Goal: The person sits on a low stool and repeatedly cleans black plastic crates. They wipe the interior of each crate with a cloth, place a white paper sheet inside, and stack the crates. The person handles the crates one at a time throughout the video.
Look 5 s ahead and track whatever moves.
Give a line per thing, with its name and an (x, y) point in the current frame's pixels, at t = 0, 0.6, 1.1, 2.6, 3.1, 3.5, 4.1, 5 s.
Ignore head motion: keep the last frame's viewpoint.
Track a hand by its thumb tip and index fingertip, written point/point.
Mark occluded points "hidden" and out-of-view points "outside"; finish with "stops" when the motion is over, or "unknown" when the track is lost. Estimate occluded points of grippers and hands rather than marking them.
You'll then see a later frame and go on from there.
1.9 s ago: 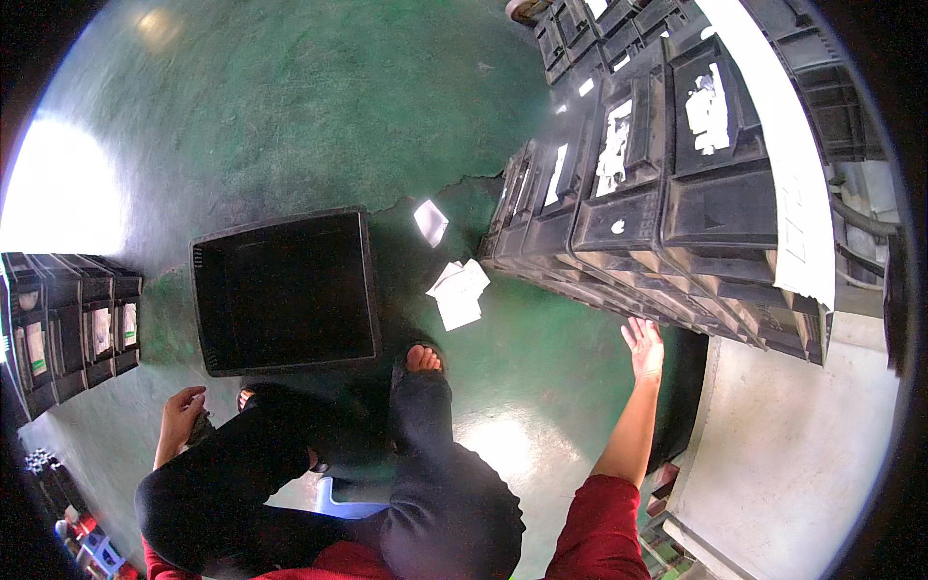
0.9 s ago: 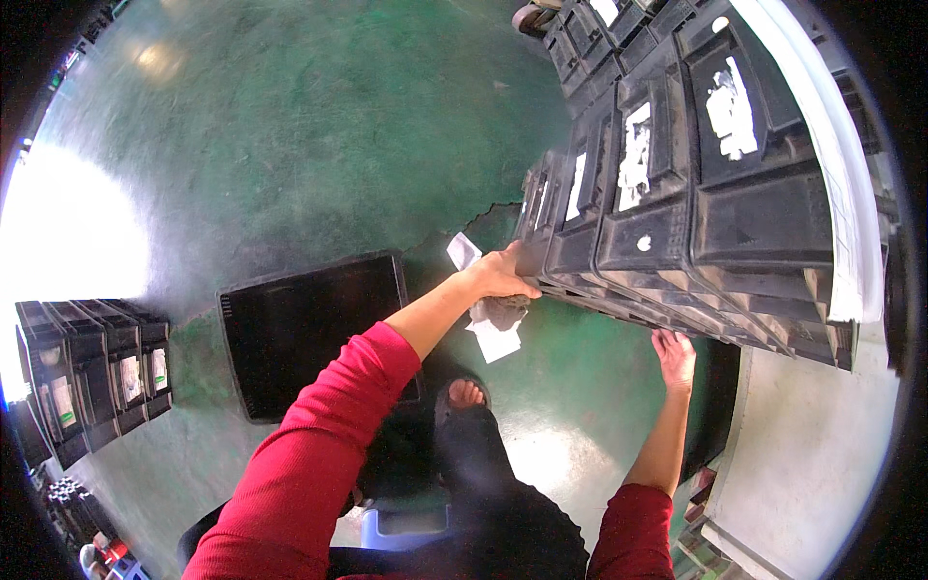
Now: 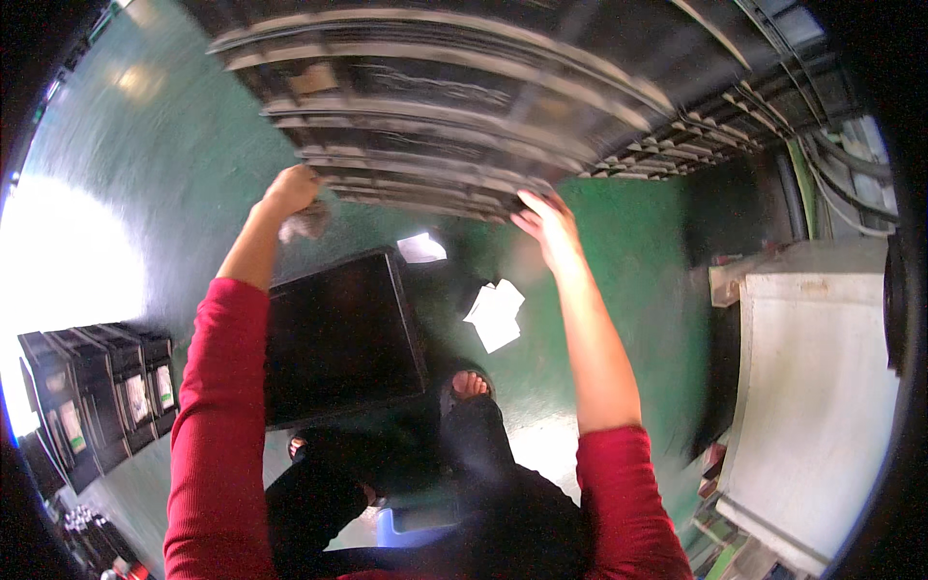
black plastic crate: (341, 336) (341, 336) (292, 311) (310, 319) (332, 338) (332, 338) (363, 342) (365, 344)
black plastic crate: (580, 26) (458, 21) (317, 51) stops
stack of black crates: (450, 116) (416, 85) stops
gray cleaning cloth: (304, 220) (206, 334) (187, 531) (96, 550) (129, 480) (337, 350) (400, 321) (421, 379)
left hand: (319, 184)/(315, 178) (213, 285)/(218, 271) (158, 489)/(165, 473) unknown
right hand: (523, 195)/(536, 189) (366, 331)/(360, 292) (368, 305)/(378, 300) (369, 393)/(366, 381) (356, 359)/(360, 360) (371, 355)/(362, 316) (409, 309)/(413, 301) (440, 373)/(435, 371)

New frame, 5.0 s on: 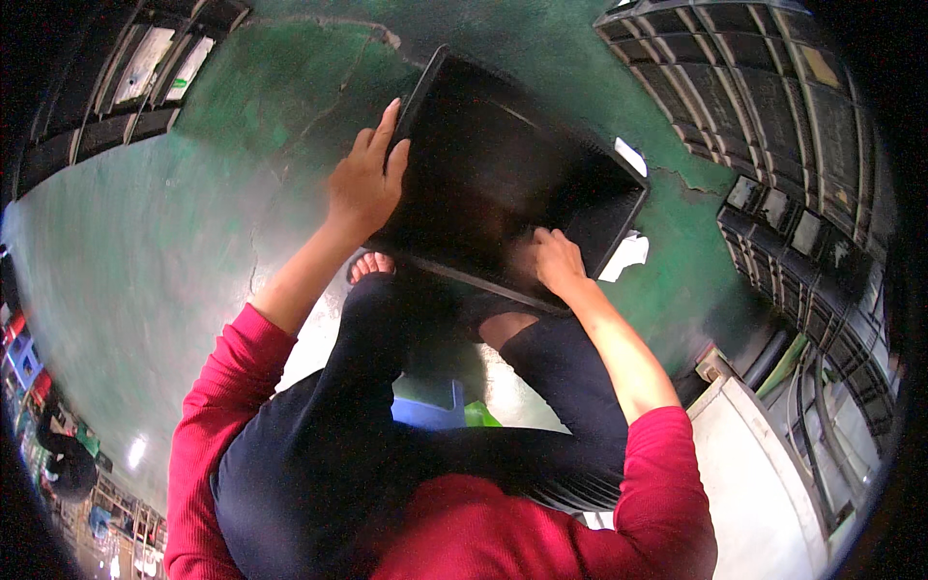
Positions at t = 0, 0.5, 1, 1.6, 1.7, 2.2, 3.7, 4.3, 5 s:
gray cleaning cloth: (525, 254) (424, 157) (487, 121) (455, 119) (463, 114) (525, 251) (438, 88) (441, 97) (510, 127)
right hand: (540, 260)/(532, 254) (439, 178)/(426, 166) (483, 129)/(489, 110) (463, 142)/(451, 124) (483, 145)/(478, 135) (534, 264)/(531, 254) (449, 84)/(426, 85) (408, 124)/(418, 114) (549, 144)/(518, 120)

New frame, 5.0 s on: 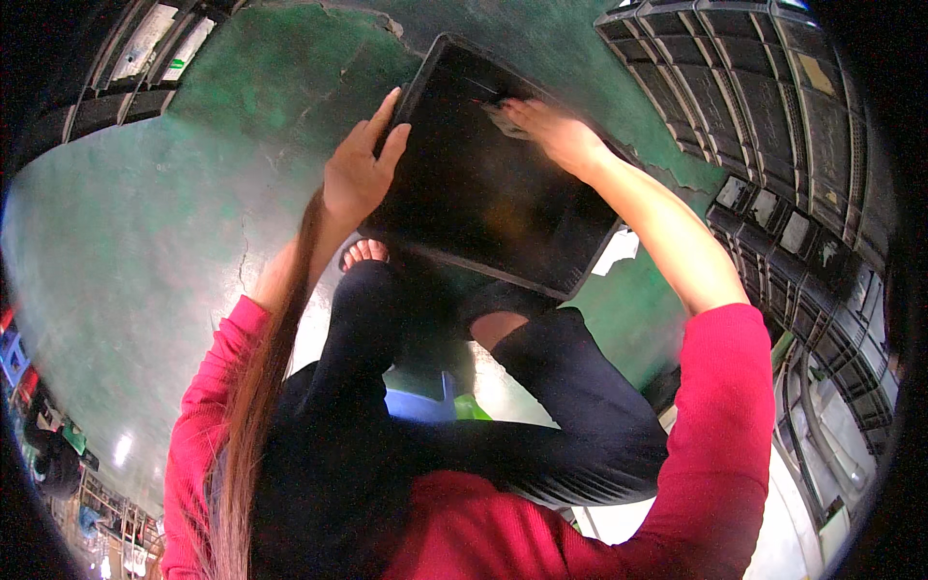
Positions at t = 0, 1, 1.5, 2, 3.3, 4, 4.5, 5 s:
black plastic crate: (493, 174) (500, 169) (505, 161) (504, 169) (526, 191) (526, 191) (526, 191) (514, 178)
gray cleaning cloth: (508, 119) (597, 190) (413, 40) (468, 226) (377, 168) (287, 261) (264, 294) (247, 332)
white paper sheet: hidden hidden hidden hidden hidden (797, 218) (494, 165) (483, 165)
left hand: (402, 130)/(393, 94) (405, 128)/(396, 92) (383, 116)/(386, 107) (406, 123)/(397, 91) (356, 190)/(380, 134) (234, 250)/(295, 224) (213, 291)/(262, 269) (248, 336)/(258, 318)
right hand: (545, 137)/(515, 112) (620, 206)/(619, 191) (376, 79)/(384, 68) (479, 271)/(466, 257) unknown

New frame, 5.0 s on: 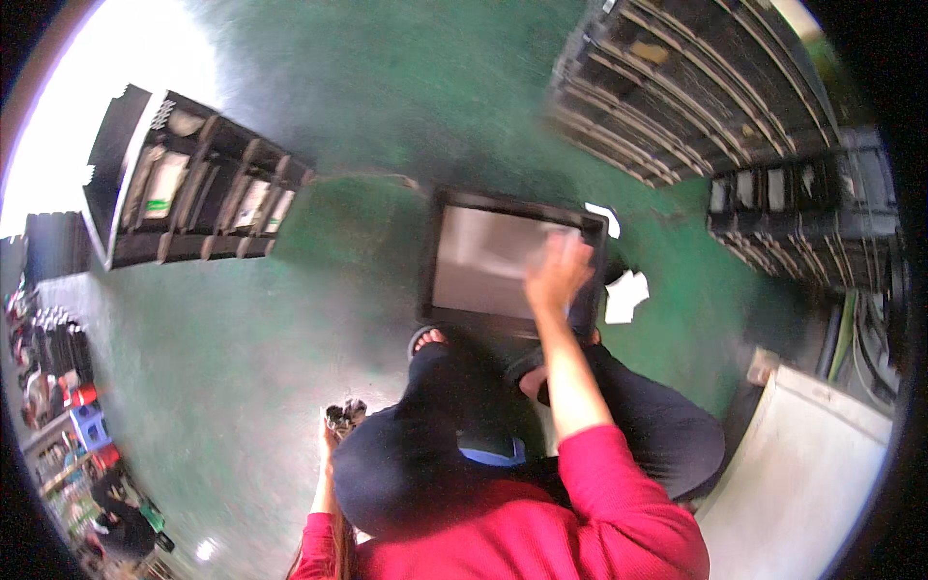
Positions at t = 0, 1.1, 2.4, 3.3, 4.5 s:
black plastic crate: (510, 264) (86, 189) (93, 165) stops
black plastic crate: (718, 58) (718, 58) (734, 43) (610, 191) (488, 248)
gray cleaning cloth: (345, 418) hidden (293, 372) (350, 330) (375, 359)
white paper sheet: (500, 264) (98, 168) hidden hidden hidden
bunch of white paper sheets: outside outside outside (760, 93) (475, 256)
left hand: (346, 419)/(354, 407) (179, 224)/(151, 227) (287, 348)/(286, 351) (351, 309)/(341, 291) (372, 333)/(366, 324)
right hand: (532, 271)/(559, 238) (81, 176)/(129, 145) (740, 50)/(768, 12) (738, 324)/(746, 288) (494, 240)/(508, 235)

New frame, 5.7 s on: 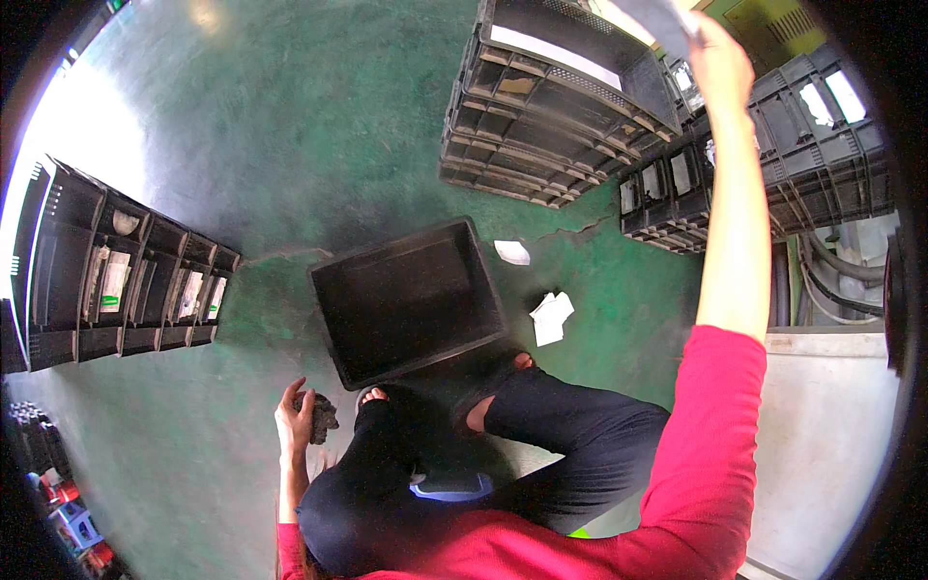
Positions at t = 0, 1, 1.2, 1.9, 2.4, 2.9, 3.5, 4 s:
black plastic crate: (407, 302) (372, 297) (362, 303) (407, 235) (418, 240) (435, 280) (439, 295) (438, 303)
gray cleaning cloth: (319, 416) (373, 389) (359, 396) (294, 425) (282, 405) (211, 377) (372, 287) (466, 290)
left hand: (310, 393)/(301, 380) (405, 348)/(398, 333) (402, 359)/(390, 338) (274, 417)/(287, 406) (241, 401)/(247, 381) (150, 358)/(171, 346) (297, 258)/(334, 246) (362, 288)/(346, 270)
right hand: (691, 31)/(688, 12) (439, 285)/(422, 305) (393, 313)/(403, 297) (437, 322)/(430, 314) (454, 314)/(438, 296) (510, 308)/(511, 294) (504, 332)/(510, 331) (407, 303)/(425, 277)

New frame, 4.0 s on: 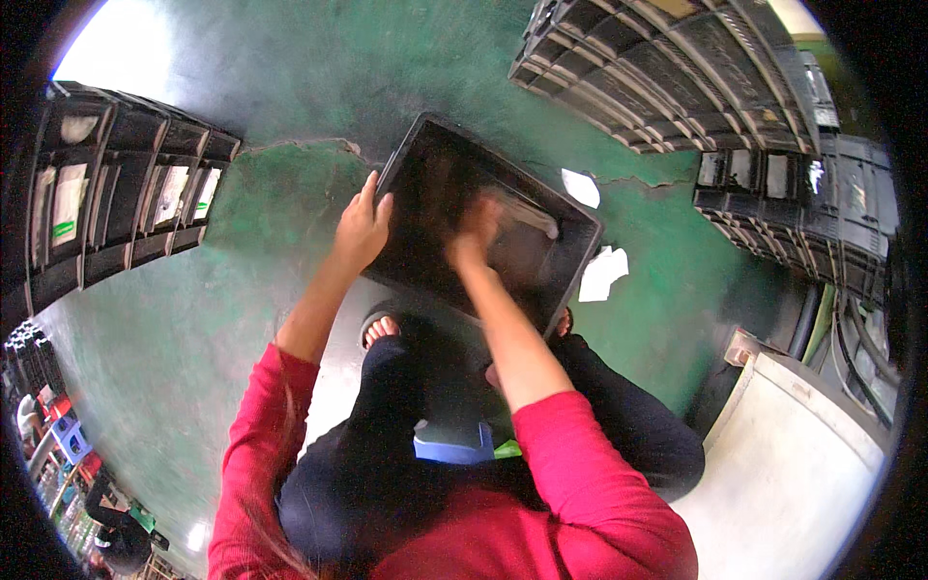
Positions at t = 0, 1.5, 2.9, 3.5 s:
gray cleaning cloth: (515, 217) (476, 281) (542, 231) (550, 244)
left hand: (390, 194)/(373, 168) (395, 218)/(381, 189) stops
right hand: (441, 217)/(468, 190) (474, 287)/(464, 277) (530, 238)/(528, 231) (556, 257)/(559, 248)

